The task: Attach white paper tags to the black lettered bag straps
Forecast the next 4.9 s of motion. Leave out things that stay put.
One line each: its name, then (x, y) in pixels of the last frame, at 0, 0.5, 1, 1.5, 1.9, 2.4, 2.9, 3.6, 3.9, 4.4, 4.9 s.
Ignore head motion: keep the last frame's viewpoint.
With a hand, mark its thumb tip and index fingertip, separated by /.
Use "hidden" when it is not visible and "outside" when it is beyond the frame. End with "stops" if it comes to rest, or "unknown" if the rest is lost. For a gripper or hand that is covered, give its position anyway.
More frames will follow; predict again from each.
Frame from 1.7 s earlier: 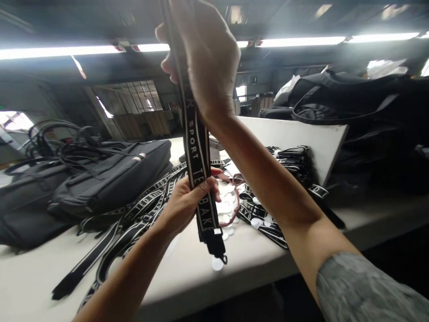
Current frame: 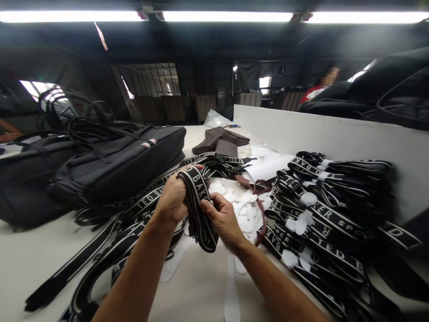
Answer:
black lettered bag strap: (198, 204) (206, 200) (222, 199) (221, 220) (228, 219) (232, 215) (225, 219) (177, 188) (185, 188) (197, 189) (217, 208)
white paper tag: hidden hidden hidden hidden hidden hidden hidden (214, 194) (213, 187) (216, 188) (206, 199)
left hand: (200, 175)/(200, 171) (200, 168)/(199, 160) (226, 209)/(223, 191) (222, 221)/(227, 224) (228, 226)/(230, 213) (229, 236)/(227, 221) (225, 217)/(230, 220) (179, 187)/(184, 184) (183, 190)/(189, 183) (193, 197)/(198, 188) (214, 210)/(211, 205)
right hand: (204, 200)/(205, 202) (212, 198)/(203, 200) (220, 192)/(222, 190) (223, 187)/(226, 186) (230, 183)/(230, 191) (236, 185)/(237, 191) (231, 177)/(228, 181) (213, 198)/(218, 195) (212, 189)/(216, 189) (215, 190)/(220, 193) (212, 206)/(214, 206)

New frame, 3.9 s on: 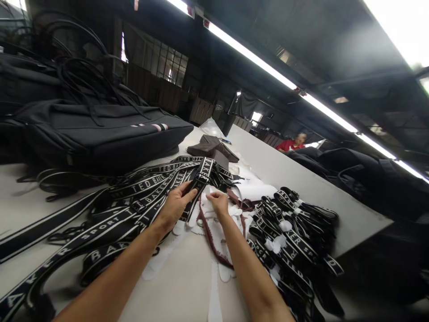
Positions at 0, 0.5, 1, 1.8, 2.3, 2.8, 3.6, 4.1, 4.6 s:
black lettered bag strap: (198, 186) (211, 192) (221, 214) (218, 203) (212, 207) (209, 212) (207, 226) stops
white paper tag: (208, 193) (222, 195) (213, 203) (209, 197) (207, 201) (207, 206) (208, 216) stops
left hand: (200, 188)/(199, 183) (209, 198)/(209, 191) (221, 215)/(212, 210) (218, 208)/(211, 204) (212, 208)/(206, 209) (209, 212)/(203, 215) (210, 212)/(208, 215) (211, 214)/(210, 216) (213, 214)/(210, 220)
right hand: (208, 195)/(211, 196) (223, 197)/(223, 201) (218, 211)/(218, 211) (221, 208)/(214, 209) (212, 212)/(210, 212) (211, 214)/(205, 216) (208, 215)/(208, 215) (208, 215)/(211, 218) (210, 217)/(211, 217)

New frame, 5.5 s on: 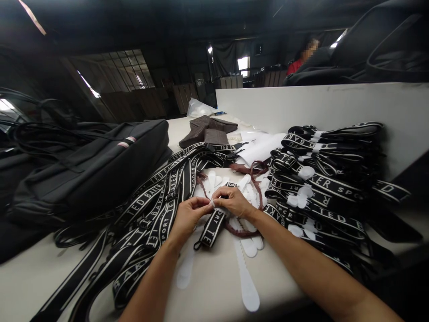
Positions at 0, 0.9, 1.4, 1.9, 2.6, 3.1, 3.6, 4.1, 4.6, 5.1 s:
black lettered bag strap: (216, 217) (221, 215) (217, 213) (215, 212) (206, 208) (215, 203) (273, 97) (312, 145) hidden hidden
white paper tag: (212, 204) (213, 204) (208, 202) (210, 203) (203, 199) (209, 194) (272, 125) hidden hidden hidden
left hand: (216, 206)/(210, 203) (214, 205)/(213, 205) (208, 203)/(208, 208) (206, 201)/(207, 205) (202, 195)/(198, 201) (202, 193)/(200, 199) (196, 191)/(196, 194) (201, 195)/(203, 202) (201, 200)/(204, 207) (196, 202)/(200, 209)
right hand: (213, 202)/(213, 203) (211, 203)/(213, 205) (209, 198)/(219, 211) (212, 200)/(216, 209) (208, 196)/(212, 206) (209, 189)/(205, 198) (282, 123)/(276, 123) (311, 156)/(299, 153) (205, 188)/(205, 187) (168, 161)/(176, 153)

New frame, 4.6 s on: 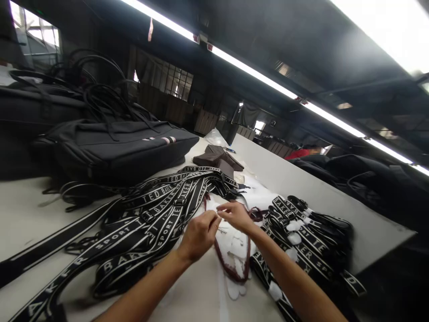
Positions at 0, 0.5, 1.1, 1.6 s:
black lettered bag strap: hidden (201, 185) (261, 170) (283, 180)
left hand: (220, 218)/(217, 227) (217, 218)/(216, 226) (226, 222)/(219, 217) (270, 198)/(256, 170)
right hand: (219, 210)/(217, 209) (200, 173)/(206, 170) (309, 77)/(300, 68) (377, 55)/(381, 19)

